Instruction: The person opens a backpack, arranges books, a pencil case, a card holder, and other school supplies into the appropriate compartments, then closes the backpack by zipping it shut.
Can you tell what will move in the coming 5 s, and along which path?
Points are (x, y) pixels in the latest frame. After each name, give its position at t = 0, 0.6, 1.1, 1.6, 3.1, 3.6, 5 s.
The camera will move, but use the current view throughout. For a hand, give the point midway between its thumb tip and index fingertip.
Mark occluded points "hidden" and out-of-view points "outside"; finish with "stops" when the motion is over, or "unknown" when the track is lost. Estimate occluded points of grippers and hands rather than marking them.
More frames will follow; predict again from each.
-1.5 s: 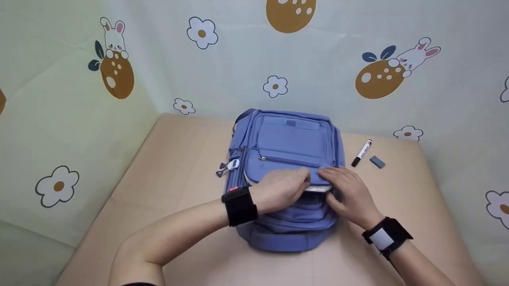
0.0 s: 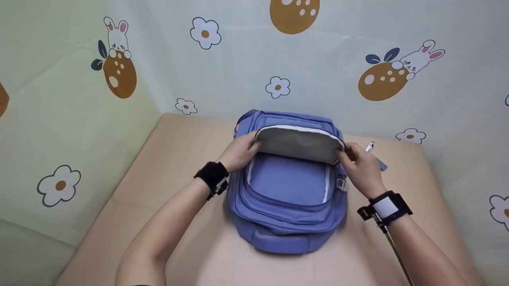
white marker with black cap: (369, 148) (364, 155) (365, 151) (367, 146) (303, 170) (306, 165) (319, 166)
right hand: (335, 152) (362, 154) (357, 163) (359, 160) (314, 182) (314, 177) (357, 166)

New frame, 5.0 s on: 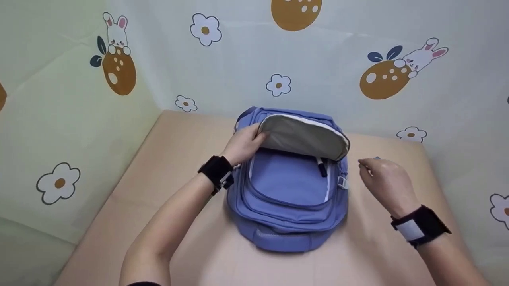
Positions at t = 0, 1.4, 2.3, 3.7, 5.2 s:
small gray-blue eraser: hidden (377, 161) (386, 150) (289, 159) hidden
left hand: (263, 137) (261, 139) (262, 138) (262, 139) (266, 180)
right hand: (358, 165) (377, 164) (384, 153) (287, 166) (337, 184)

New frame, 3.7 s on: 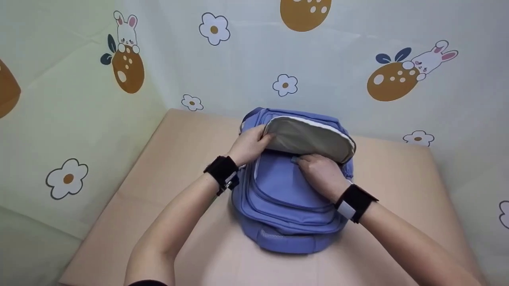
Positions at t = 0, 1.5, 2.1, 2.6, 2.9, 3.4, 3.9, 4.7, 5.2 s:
left hand: (269, 139) (273, 180) (265, 196) (297, 206) (315, 206) stops
right hand: (293, 166) (344, 185) (334, 203) (330, 207) (339, 197) (345, 170) (341, 171) (344, 174) (344, 188)

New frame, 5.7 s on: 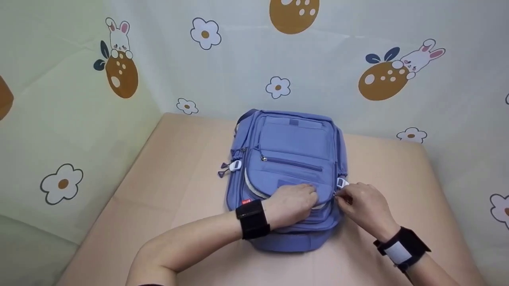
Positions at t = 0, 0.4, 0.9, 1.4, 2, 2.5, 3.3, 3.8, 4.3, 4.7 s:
left hand: (307, 206) (304, 203) (300, 203) (294, 204) (293, 204) (294, 203) (263, 198) (264, 195) (268, 191) (269, 192)
right hand: (335, 199) (335, 199) (334, 199) (334, 201) (331, 209) (317, 217) (319, 217) (315, 220) (292, 218) (290, 216)

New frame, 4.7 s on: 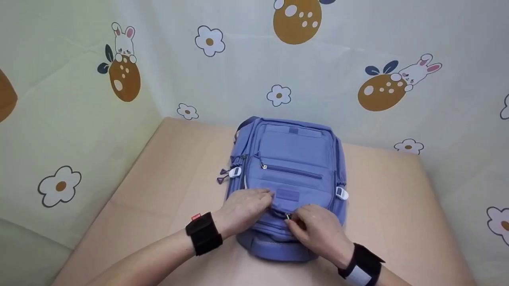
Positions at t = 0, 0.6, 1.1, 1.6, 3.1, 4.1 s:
left hand: (269, 200) (267, 202) (271, 209) (283, 221) (249, 202) (248, 204)
right hand: (290, 224) (315, 213) (310, 216) (311, 217) (312, 217) (274, 211)

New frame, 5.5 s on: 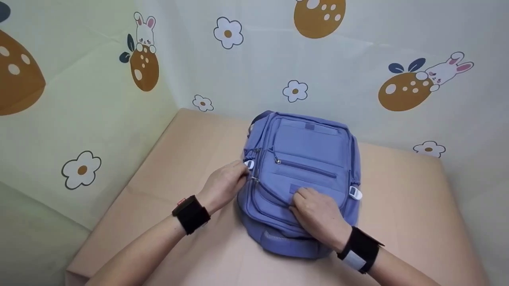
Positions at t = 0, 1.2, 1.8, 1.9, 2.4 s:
left hand: (245, 178) (248, 182) (248, 170) (248, 166) unknown
right hand: (290, 208) (279, 203) stops

